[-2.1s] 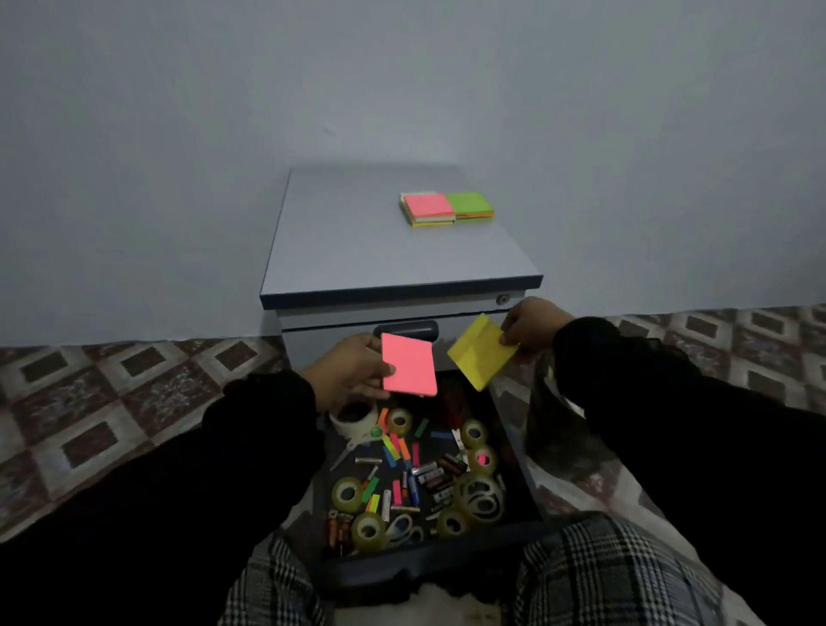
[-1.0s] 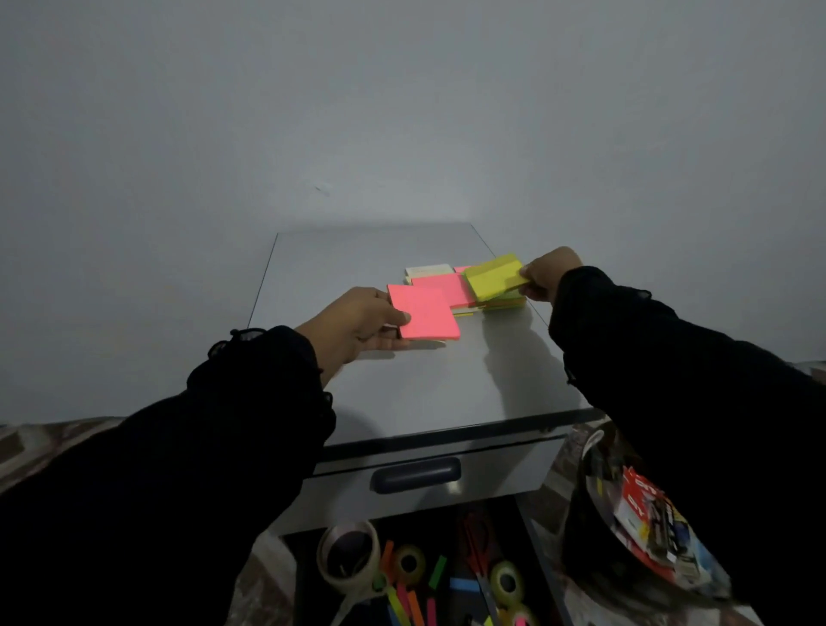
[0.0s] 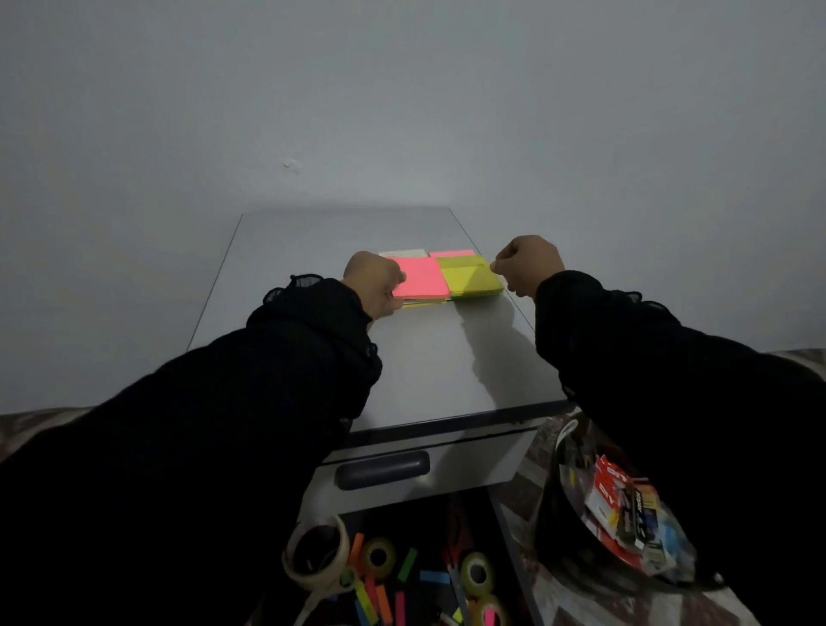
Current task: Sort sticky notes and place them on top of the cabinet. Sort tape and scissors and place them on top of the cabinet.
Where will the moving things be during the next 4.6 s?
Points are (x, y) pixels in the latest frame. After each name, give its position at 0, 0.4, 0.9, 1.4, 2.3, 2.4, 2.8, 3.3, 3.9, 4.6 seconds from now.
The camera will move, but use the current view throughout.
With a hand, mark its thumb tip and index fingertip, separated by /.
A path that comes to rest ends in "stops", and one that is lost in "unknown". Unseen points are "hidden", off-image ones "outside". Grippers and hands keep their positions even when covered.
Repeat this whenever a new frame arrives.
wide cream masking tape roll: (316, 551) (316, 551) (316, 551) (316, 551) (313, 550) (312, 552) (339, 585) (339, 593) (341, 607) outside
large thin clear tape roll: outside outside outside outside outside outside outside outside outside (467, 587)
left hand: (402, 278)/(398, 272) (414, 330)/(404, 315) (359, 536)/(358, 525) outside/(329, 618) (335, 620)/(328, 547) (330, 616)/(323, 548) (334, 618)/(326, 595) (337, 625)/(328, 603) outside/(328, 607) outside
right hand: (495, 263)/(496, 271) (494, 309)/(489, 305) (479, 490)/(470, 480) (462, 603)/(456, 588) outside outside outside/(424, 601) outside/(434, 607) outside/(442, 571) outside/(471, 509)

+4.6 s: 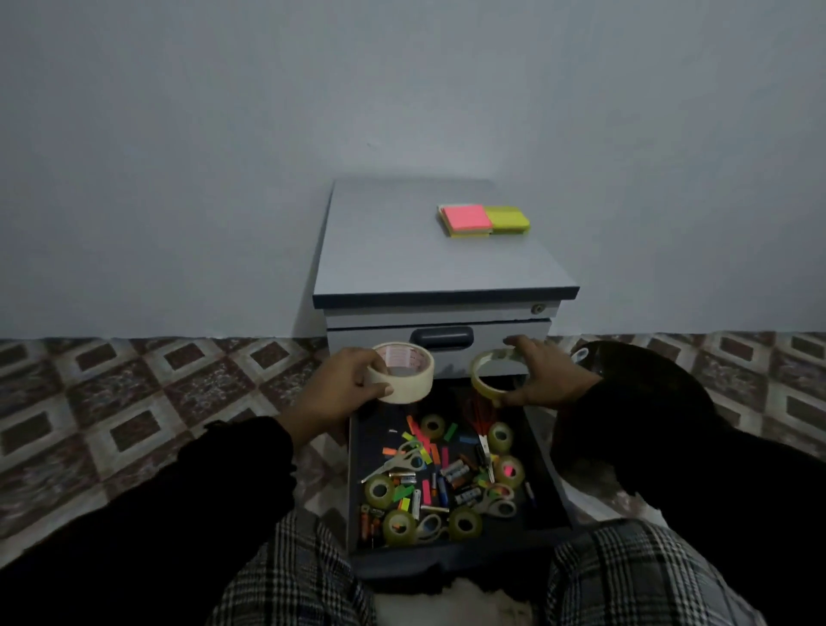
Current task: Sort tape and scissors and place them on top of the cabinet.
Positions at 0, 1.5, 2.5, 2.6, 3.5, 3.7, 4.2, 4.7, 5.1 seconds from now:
wide cream masking tape roll: (400, 372) (345, 214) (371, 206) stops
large thin clear tape roll: (498, 374) (404, 205) (412, 208) stops
left hand: (389, 389)/(386, 375) (337, 219)/(334, 209) (370, 208)/(361, 195) (372, 208)/(361, 193) (411, 427)/(411, 413) (412, 460)/(411, 442) (400, 499)/(411, 470) (400, 518)/(416, 499) (399, 519)/(414, 497)
right hand: (490, 401)/(502, 337) (393, 213)/(411, 180) (415, 206)/(429, 173) (423, 209)/(431, 182) (478, 417)/(476, 400) (481, 454)/(479, 438) (470, 498)/(458, 472) (453, 517)/(454, 482) (458, 512)/(454, 477)

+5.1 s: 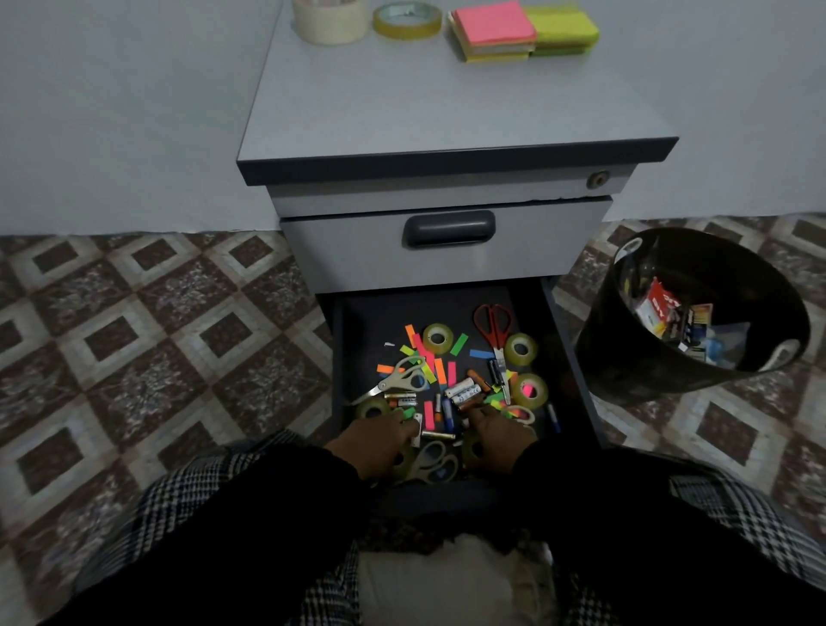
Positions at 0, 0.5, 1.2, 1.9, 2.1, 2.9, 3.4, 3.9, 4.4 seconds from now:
small yellowish tape roll: (400, 458) (407, 392) (351, 186) (299, 60) (286, 47) (334, 39) (364, 42) (357, 48) (357, 48)
small yellowish tape roll: (475, 448) (481, 376) (460, 193) (398, 57) (389, 47) (413, 39) stops
left hand: (395, 452)/(414, 426) (410, 414)/(421, 359) (372, 223)/(376, 159) (320, 94)/(315, 41) (308, 81)/(298, 32) (343, 58)/(336, 14) (371, 54)/(357, 11) (404, 81)/(397, 49) (419, 342)/(421, 308)
right hand: (465, 444)/(462, 402) (478, 391)/(470, 336) (451, 219)/(447, 162) (388, 71)/(391, 31) (378, 55)/(381, 20) (398, 28)/outside (421, 35)/outside (461, 65)/(461, 35) (510, 292)/(502, 261)

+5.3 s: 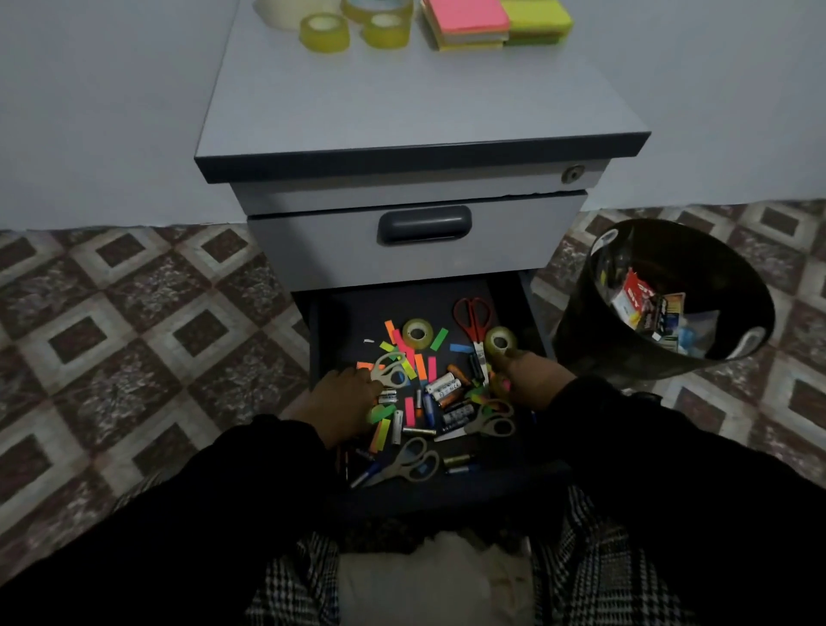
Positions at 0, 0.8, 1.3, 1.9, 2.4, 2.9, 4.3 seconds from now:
small yellowish tape roll: hidden hidden (388, 397) (375, 321) (337, 183) (305, 70) outside
small yellowish tape roll: (503, 383) (495, 381) (489, 379) (470, 310) (442, 177) (406, 58) (388, 2)
left hand: (376, 407)/(379, 381) (364, 408)/(373, 387) (389, 415)/(395, 368) (386, 347)/(382, 291) (354, 206)/(348, 146) (322, 90)/(311, 31) (338, 10)/outside
right hand: (499, 378)/(493, 360) (497, 379)/(493, 364) (483, 385)/(474, 347) (465, 337)/(458, 279) (425, 195)/(423, 133) (389, 64)/(392, 11) (382, 4)/outside

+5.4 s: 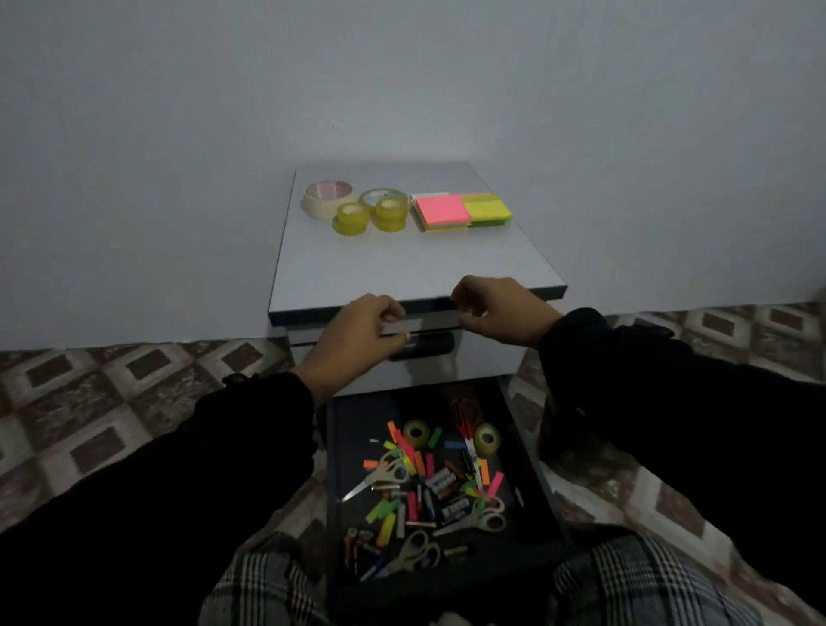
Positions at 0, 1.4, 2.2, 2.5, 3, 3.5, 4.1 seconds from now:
small yellowish tape roll: (416, 432) (422, 426) (396, 458) (395, 438) (385, 365) (356, 269) (264, 244)
small yellowish tape roll: (487, 439) hidden (470, 460) (462, 445) (455, 359) (412, 261) (324, 212)
left hand: (406, 335)/(404, 314) (419, 434)/(433, 408) (399, 469)/(405, 442) (401, 454)/(405, 419) (395, 385)/(398, 339) (365, 282)/(365, 240) (281, 256)/(263, 228)
right hand: (457, 317)/(455, 299) (481, 438)/(474, 420) (468, 461)/(461, 428) (459, 458)/(458, 418) (450, 373)/(446, 335) (406, 270)/(406, 239) (320, 212)/(318, 191)

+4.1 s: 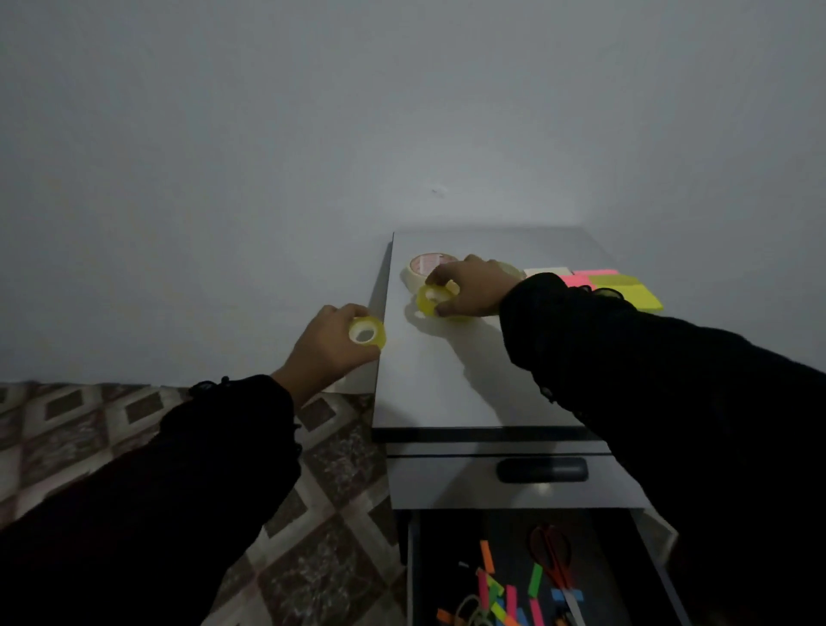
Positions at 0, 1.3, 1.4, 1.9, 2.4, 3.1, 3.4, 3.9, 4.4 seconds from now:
small yellowish tape roll: (366, 333) (432, 288) (432, 286) (433, 293) (426, 294) stops
left hand: (387, 353)/(368, 315) (440, 300)/(425, 265) (441, 297)/(425, 267) (451, 312)/(434, 277) (537, 510)/(537, 484) outside/(497, 625) outside/(490, 616) outside/(454, 582) outside/(448, 596)
right hand: (433, 301)/(429, 274) (513, 303)/(505, 278) (520, 304)/(513, 279) (539, 327)/(529, 299) (615, 478)/(593, 447) outside outside (576, 625)/(574, 619) (562, 615)/(565, 586)

